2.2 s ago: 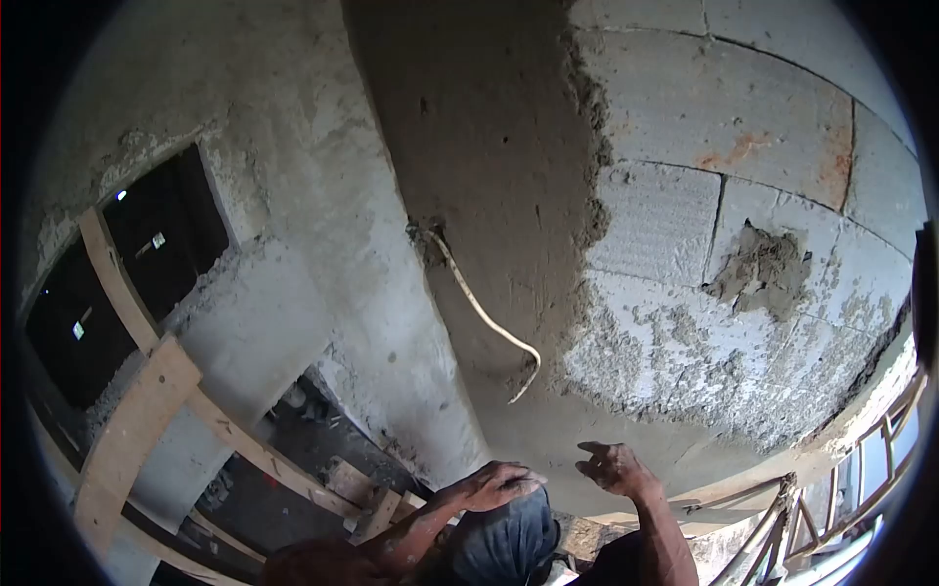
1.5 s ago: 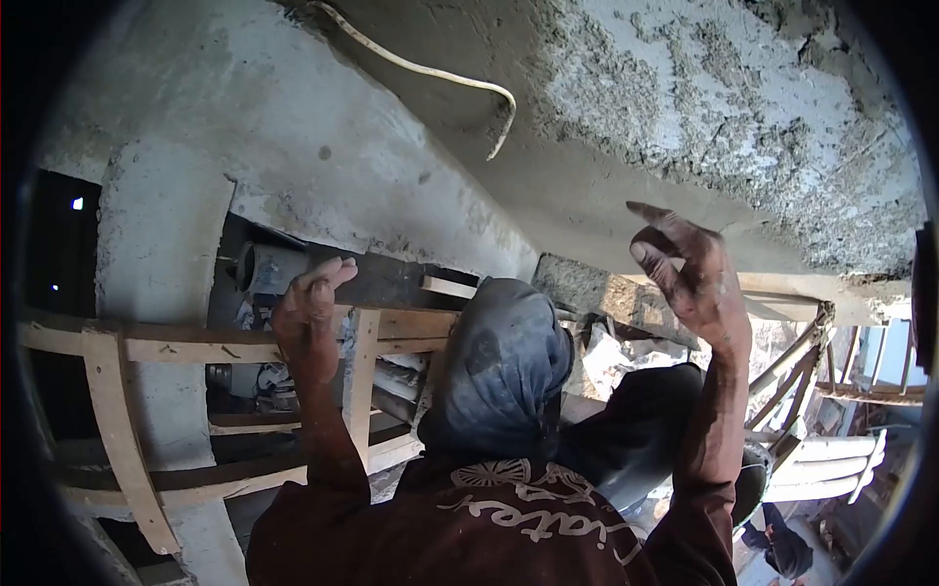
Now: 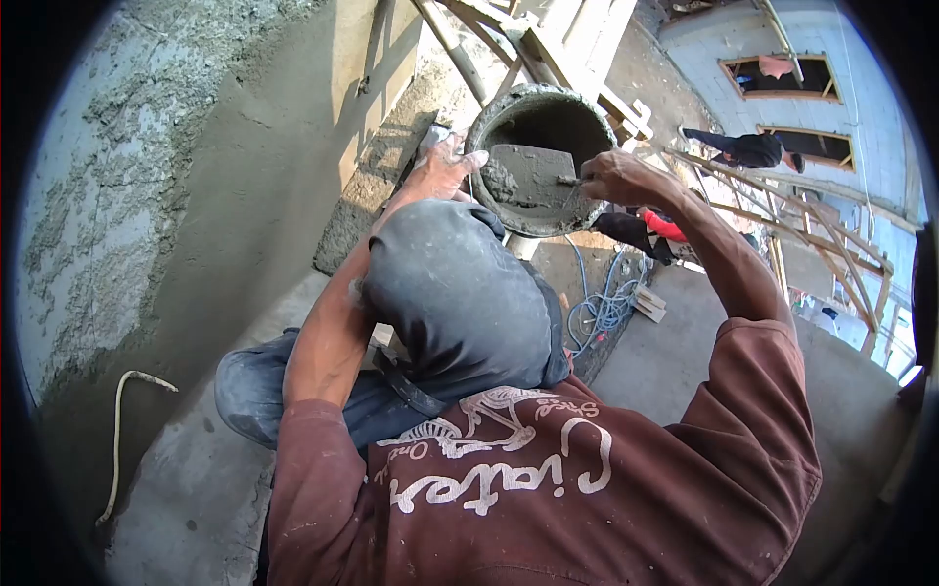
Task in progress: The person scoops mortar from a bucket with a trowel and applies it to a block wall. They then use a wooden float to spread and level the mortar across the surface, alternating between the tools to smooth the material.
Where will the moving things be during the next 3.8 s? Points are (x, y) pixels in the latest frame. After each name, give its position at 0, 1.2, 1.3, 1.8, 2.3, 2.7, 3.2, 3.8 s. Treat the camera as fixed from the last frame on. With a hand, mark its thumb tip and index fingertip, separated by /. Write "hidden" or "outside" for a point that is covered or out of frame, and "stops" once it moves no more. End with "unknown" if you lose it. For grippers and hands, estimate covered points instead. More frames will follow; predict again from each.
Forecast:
steel trowel with wooden handle: (537, 177) (553, 161) (549, 160) (542, 174) (607, 139) (201, 158) outside hidden
left hand: (483, 151)/(467, 135) (334, 155)/(315, 118) (386, 148)/(358, 119) (479, 168)/(477, 164) (351, 88)/(302, 73) outside outside outside
right hand: (589, 185)/(599, 182) (596, 172)/(596, 168) (588, 171)/(590, 169) (582, 182)/(582, 179) (654, 176)/(656, 165) (323, 140)/(331, 114) outside unknown

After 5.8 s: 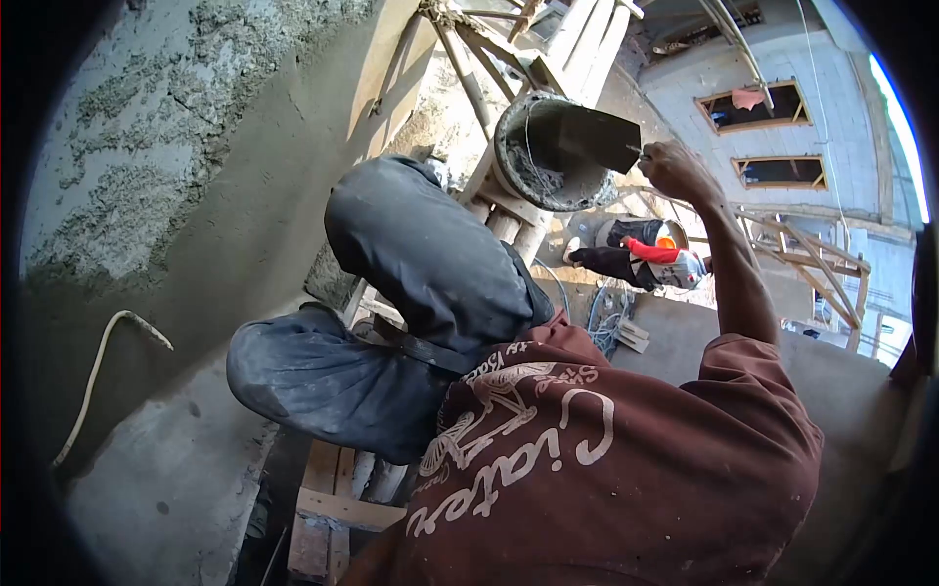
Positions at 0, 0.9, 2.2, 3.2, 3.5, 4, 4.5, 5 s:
steel trowel with wooden handle: (605, 141) (557, 171) (158, 423) (120, 477) (74, 463) (84, 424) (78, 456) hidden
left hand: outside (504, 151)/(504, 146) (166, 432)/(153, 426) (363, 523)/(351, 542) (357, 522)/(345, 540) (358, 524)/(351, 547) (359, 528)/(353, 550) (359, 529)/(349, 542)
right hand: (643, 165)/(647, 166) (594, 181)/(589, 184) (201, 363)/(193, 357) (147, 459)/(137, 444) (94, 450)/(90, 439) (103, 417)/(104, 397) (97, 444)/(100, 432) unknown

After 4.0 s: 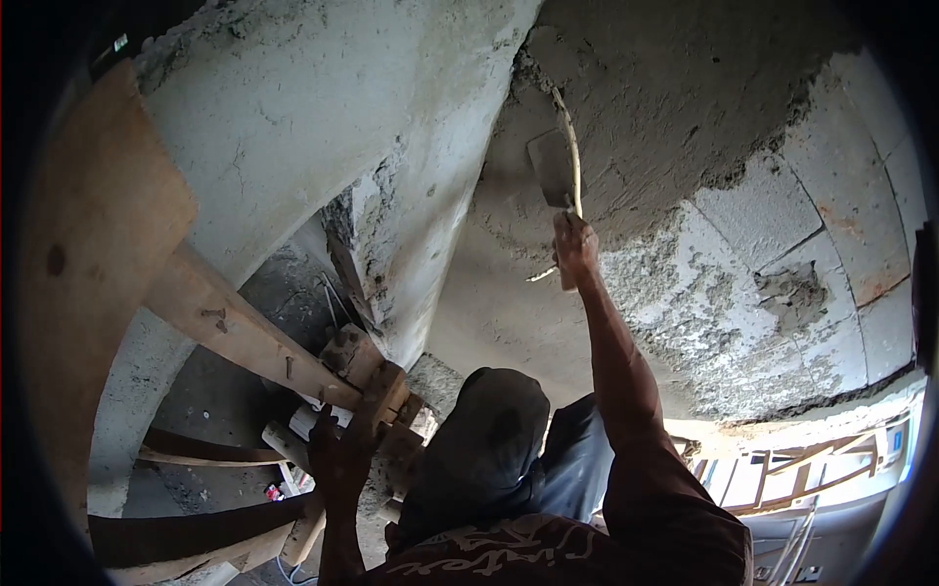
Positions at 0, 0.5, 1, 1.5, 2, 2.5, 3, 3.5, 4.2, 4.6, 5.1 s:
steel trowel with wooden handle: (555, 176) (547, 150) (575, 96) (550, 134) (542, 111) (579, 114) (590, 87) (581, 70) (625, 40) (623, 210) (695, 552)
left hand: (371, 431)/(330, 404) (366, 430)/(326, 405) (361, 428)/(341, 406) (367, 428)/(332, 404) (365, 430)/(326, 404) (365, 430)/(323, 404) (363, 426)/(323, 401) (359, 425)/(323, 405) (362, 428)/(322, 405) (370, 426)/(327, 404) (361, 410)/(369, 418)
right hand: (556, 209)/(558, 214) (549, 187)/(545, 192) (579, 153)/(593, 155) (518, 168)/(517, 183) (523, 149)/(530, 161) (556, 148)/(554, 160) (617, 122)/(622, 135) (612, 102)/(625, 105) (643, 66)/(648, 61) (629, 265)/(627, 279) (696, 575)/(694, 581)

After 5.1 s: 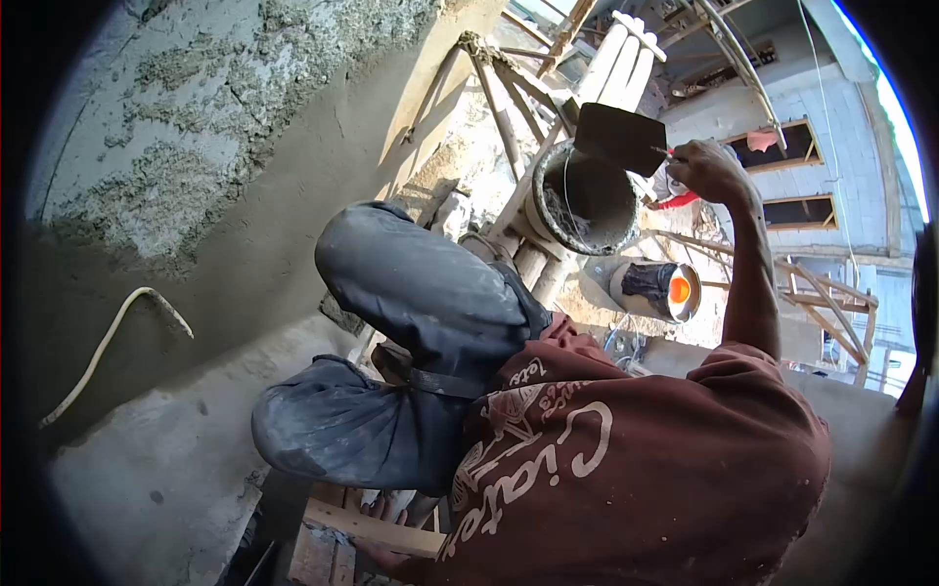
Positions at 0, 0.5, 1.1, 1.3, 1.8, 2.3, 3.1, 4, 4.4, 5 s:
steel trowel with wooden handle: (627, 142) (581, 204) (611, 184) (614, 120) (295, 550) hidden (87, 422) (72, 441) (89, 420) hidden
left hand: (354, 532)/(364, 501) (346, 536)/(360, 501) (349, 537)/(361, 502) (350, 542)/(360, 509) (354, 528)/(355, 529) (351, 535)/(353, 530) stops
right hand: (669, 165)/(676, 164) (592, 212)/(598, 215) (646, 209)/(653, 221) (648, 158)/(647, 157) (308, 490)/(299, 478) (106, 528)/(113, 516) (124, 432)/(136, 415) (98, 460)/(109, 462) (118, 437)/(130, 436) unknown

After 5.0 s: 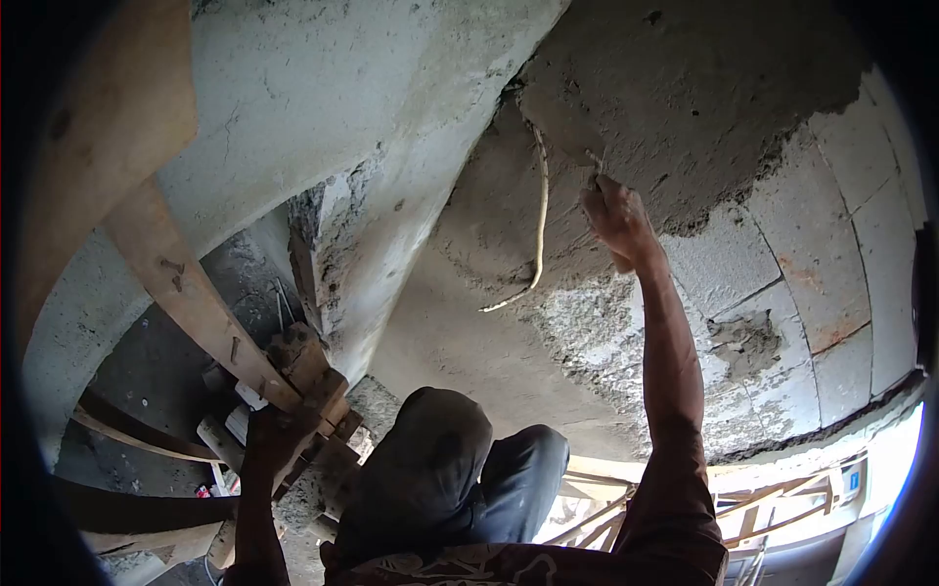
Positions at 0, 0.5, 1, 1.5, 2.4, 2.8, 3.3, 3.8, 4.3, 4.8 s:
steel trowel with wooden handle: (566, 132) (552, 104) (637, 74) (620, 123) outside outside outside outside (674, 524) (455, 535)
left hand: (315, 418)/(306, 413) (312, 415)/(307, 415) (315, 417)/(304, 414) (312, 421)/(298, 413) (318, 413)/(296, 408) (321, 413)/(296, 408) (314, 410)/(287, 407) (319, 409)/(299, 412) (315, 409)/(297, 418) (286, 429)/(269, 422)
right hand: (585, 189)/(587, 199) (560, 139)/(565, 159) (610, 116)/(607, 138) (626, 169)/(621, 185) outside outside outside outside (661, 561)/(665, 557) (553, 488)/(529, 472)

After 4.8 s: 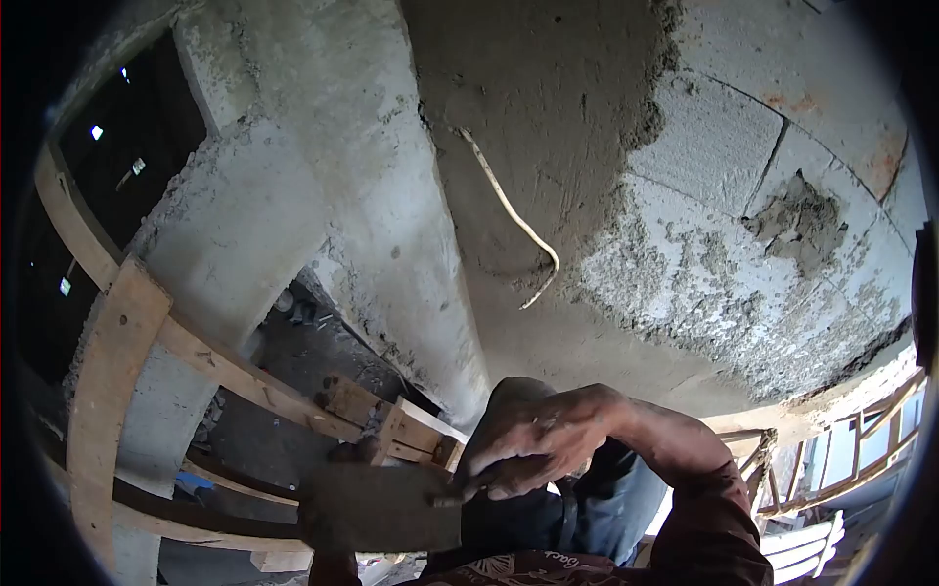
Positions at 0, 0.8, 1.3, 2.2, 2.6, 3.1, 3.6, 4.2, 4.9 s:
steel trowel with wooden handle: (393, 507) (504, 126) (525, 88) (473, 65) (487, 100) (493, 117) (482, 75) (592, 72) (743, 577)
left hand: (369, 460)/(356, 457) (365, 440)/(363, 445) (365, 439)/(363, 447) (370, 442)/(363, 447) (370, 442)/(365, 447) (366, 441)/(363, 446) (367, 441)/(365, 440) (373, 442)/(368, 446) (372, 427)/(373, 427)
right hand: (508, 469)/(484, 454) (518, 177)/(532, 170) (535, 141)/(551, 140) (503, 102)/(518, 106) (513, 134)/(527, 131) (514, 155)/(529, 151) (508, 112)/(522, 106) (595, 130)/(598, 141) outside

